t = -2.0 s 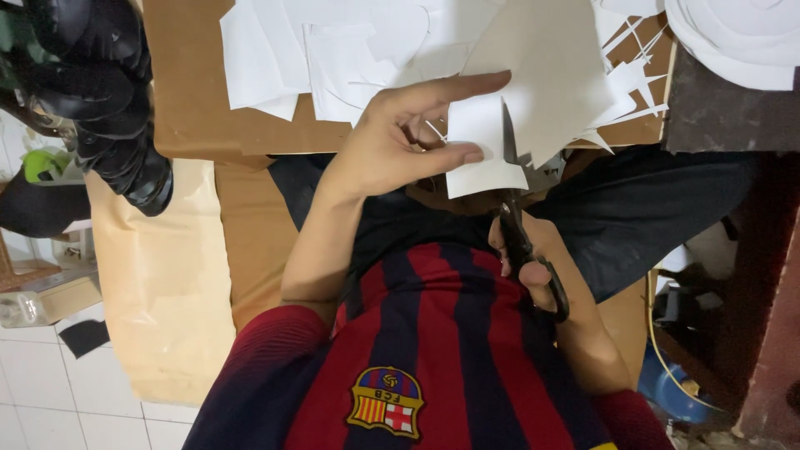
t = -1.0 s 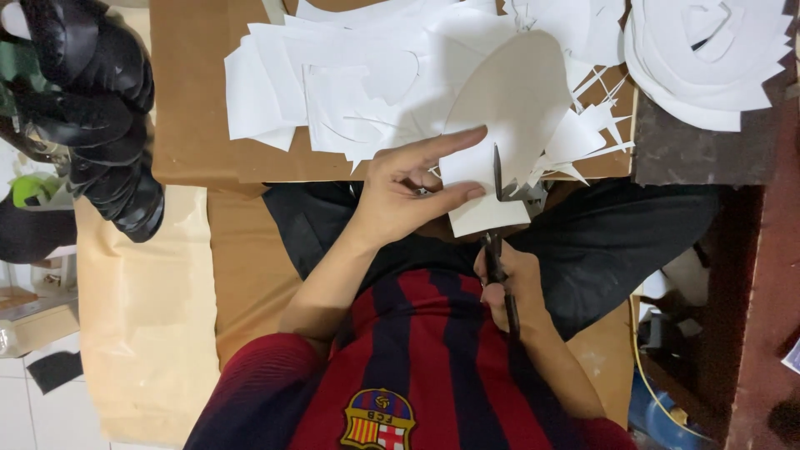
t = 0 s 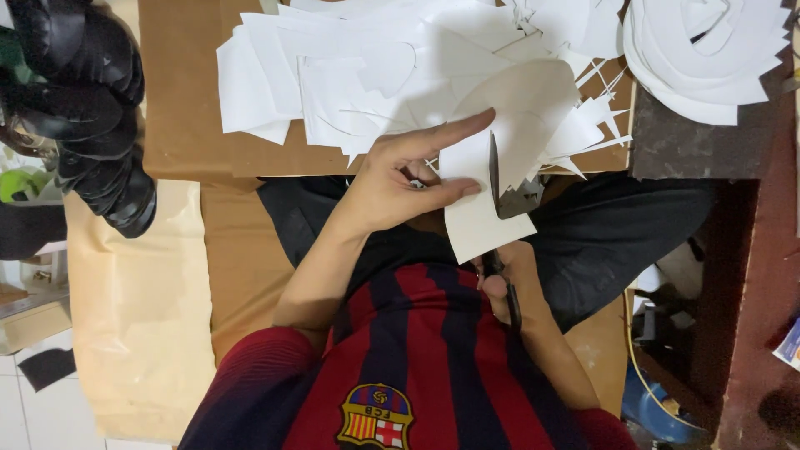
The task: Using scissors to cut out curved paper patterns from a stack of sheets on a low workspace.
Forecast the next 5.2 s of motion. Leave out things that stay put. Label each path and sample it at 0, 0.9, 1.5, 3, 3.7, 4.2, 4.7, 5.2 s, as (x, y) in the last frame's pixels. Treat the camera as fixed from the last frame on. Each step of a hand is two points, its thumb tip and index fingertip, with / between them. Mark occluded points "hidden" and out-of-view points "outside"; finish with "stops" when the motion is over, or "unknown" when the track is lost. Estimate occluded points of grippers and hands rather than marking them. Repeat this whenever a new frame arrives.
curved white paper pattern: (472, 169) (471, 194) (470, 202) (480, 196) (477, 192) (478, 179) (478, 181) (476, 172)
left hand: (479, 185)/(482, 116) (468, 191)/(486, 128) (461, 182)/(478, 140) (468, 184)/(482, 121) (467, 184)/(478, 127) (470, 178)/(473, 111) (473, 181)/(471, 114) (466, 171)/(459, 103)
right hand: (477, 279)/(477, 283) (500, 290)/(472, 265) (509, 293)/(483, 228) (541, 295)/(476, 210) (527, 278)/(473, 220) (521, 262)/(474, 222) (540, 239)/(508, 222) (521, 262)/(480, 238)

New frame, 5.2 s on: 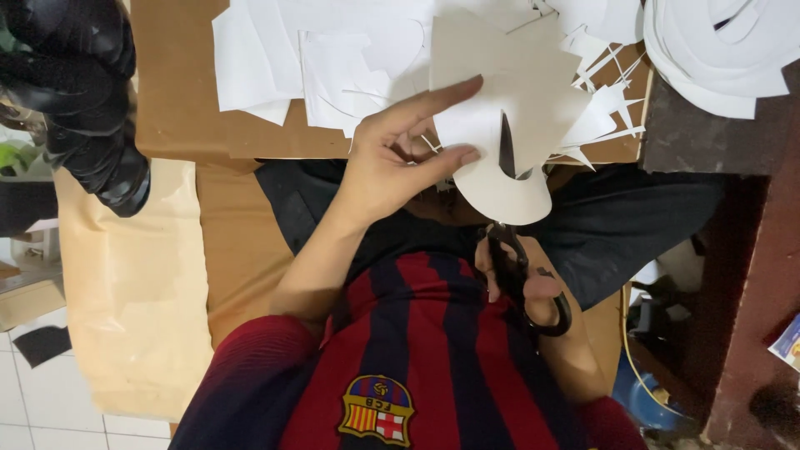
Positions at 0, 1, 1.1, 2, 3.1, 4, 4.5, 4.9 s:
black scissors: (510, 231) (505, 225) (505, 224) (508, 218) (512, 210) (499, 223) (503, 221) (504, 219)
curved white paper pattern: (485, 162) (482, 159) (484, 160) (479, 173) (481, 199) (505, 191) (530, 176) (528, 176)
rounded white paper offcut: hidden hidden hidden hidden hidden (522, 113) (555, 85) (558, 86)
left hand: (474, 161)/(471, 87) (477, 164)/(472, 86) (476, 164)/(470, 87) (477, 172)/(476, 105) (473, 145)/(471, 126) (468, 159)/(450, 104) (488, 162)/(498, 94) (495, 163)/(504, 96)
right hand: (527, 257)/(482, 229) (514, 281)/(487, 264) (513, 281)/(489, 265) (509, 279)/(481, 261) (520, 272)/(489, 220) (532, 280)/(485, 263) (527, 269)/(486, 261) (492, 262)/(483, 256)

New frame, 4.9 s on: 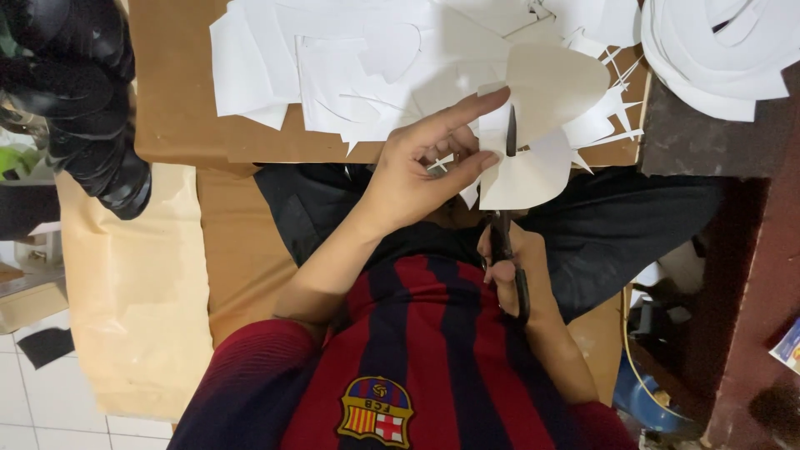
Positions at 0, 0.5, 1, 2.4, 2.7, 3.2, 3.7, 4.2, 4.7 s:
black scissors: (504, 220) (492, 227) (515, 199) (531, 112) (531, 112) (531, 112) (531, 112) (531, 112) (524, 113)
curved white paper pattern: (528, 177) (493, 215) (486, 189) (465, 122) (439, 131) (465, 141) (553, 87) (690, 34) (720, 78)
rounded white paper offcut: (556, 87) (535, 147) (523, 138) (493, 70) (484, 67) (420, 104) (475, 36) (467, 34) (450, 48)
left hand: (494, 165)/(502, 98) (459, 171)/(493, 130) (445, 139)/(499, 113) (452, 111)/(462, 75) (436, 109)/(445, 58) (439, 113)/(455, 78) (427, 64)/(446, 31) (464, 75)/(444, 31) (429, 65)/(449, 37)
right hand: (492, 264)/(483, 257) (522, 284)/(476, 217) (530, 257)/(500, 200) (520, 88)/(516, 101) (471, 116)/(480, 103) (475, 104)/(467, 71) (560, 83)/(599, 48) (751, 33)/(728, 57) (482, 155)/(509, 126)

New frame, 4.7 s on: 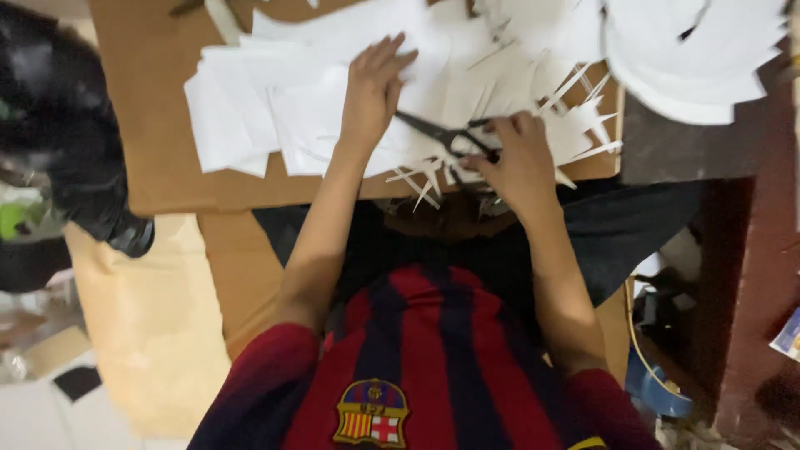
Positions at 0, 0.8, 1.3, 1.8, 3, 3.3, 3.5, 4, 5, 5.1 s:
black scissors: (455, 140) (497, 120) (450, 82) (552, 55) (499, 106) (519, 119) (566, 109) hidden (498, 297) (499, 278)
white paper sheet: hidden hidden (407, 104) (440, 96) (411, 72) (414, 69) (440, 66) (450, 69) (431, 76) (433, 73)
left hand: (401, 81)/(416, 53) (496, 116)/(496, 48) (387, 103)/(366, 75) (422, 113)/(398, 61) (359, 23)/(364, 37) (315, 3)/outside (300, 40)/outside (448, 114)/(455, 87) (462, 124)/(454, 105) (463, 124)/(454, 106)
right hand: (462, 163)/(485, 132) (515, 113)/(538, 103) (441, 101)/(492, 67) (565, 42)/(602, 30) (447, 101)/(483, 48) (472, 102)/(507, 87) (525, 67)/(562, 57) (485, 120)/(526, 114) (482, 235)/(464, 202) (474, 237)/(468, 213)

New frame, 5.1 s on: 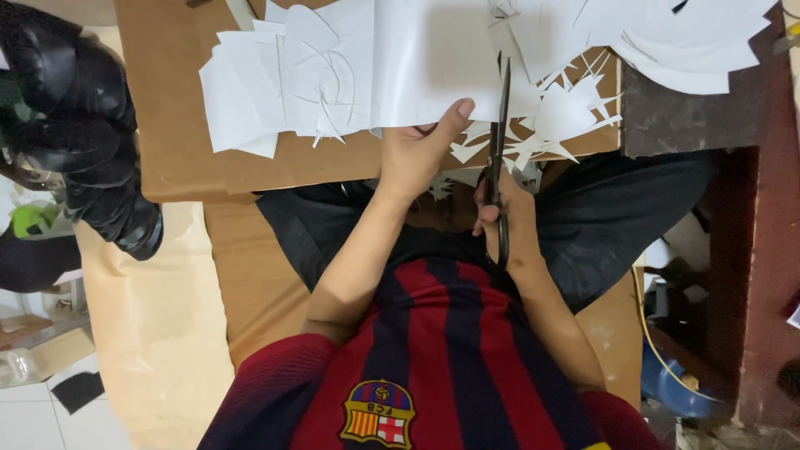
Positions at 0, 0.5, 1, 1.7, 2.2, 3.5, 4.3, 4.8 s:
black scissors: (498, 159) (504, 149) (510, 142) (509, 146) (502, 167) (524, 150) (493, 177) (498, 174)
white paper sheet: (438, 60) (439, 71) (461, 95) (458, 98) (429, 89) (437, 89) (430, 96) (435, 100)
left hand: (468, 108)/(458, 93) (456, 137)/(443, 99) (456, 161)/(457, 125) (458, 162)/(459, 129) (430, 134)/(427, 92) (419, 162)/(425, 110) (413, 126)/(410, 85) (419, 131)/(416, 86)
right hand: (481, 216)/(475, 199) (485, 176)/(472, 181) (513, 185)/(492, 129) (508, 195)/(481, 163) (483, 199)/(492, 226) (517, 192)/(492, 176) (490, 210)/(465, 198) (501, 221)/(473, 185)

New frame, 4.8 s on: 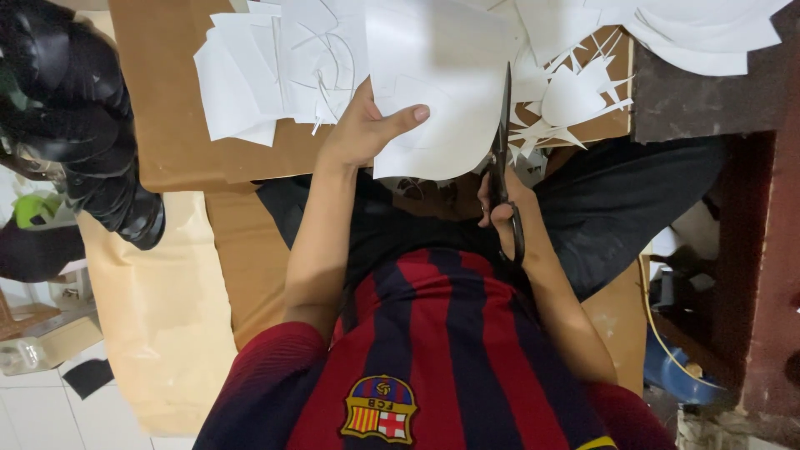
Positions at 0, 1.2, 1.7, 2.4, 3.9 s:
black scissors: (502, 162) (487, 185) (482, 192) (481, 191) (474, 155)
white paper sheet: (438, 85) (438, 101) (438, 98) (446, 107) (437, 117)
left hand: (420, 118)/(417, 71) (432, 128)/(428, 32) (434, 115)/(429, 31) (433, 115)/(439, 41) (434, 114)/(456, 52)
right hand: (505, 212)/(476, 174) (485, 229)/(488, 233) (478, 233)/(483, 235) (472, 224)/(491, 241) (469, 176)/(485, 197)

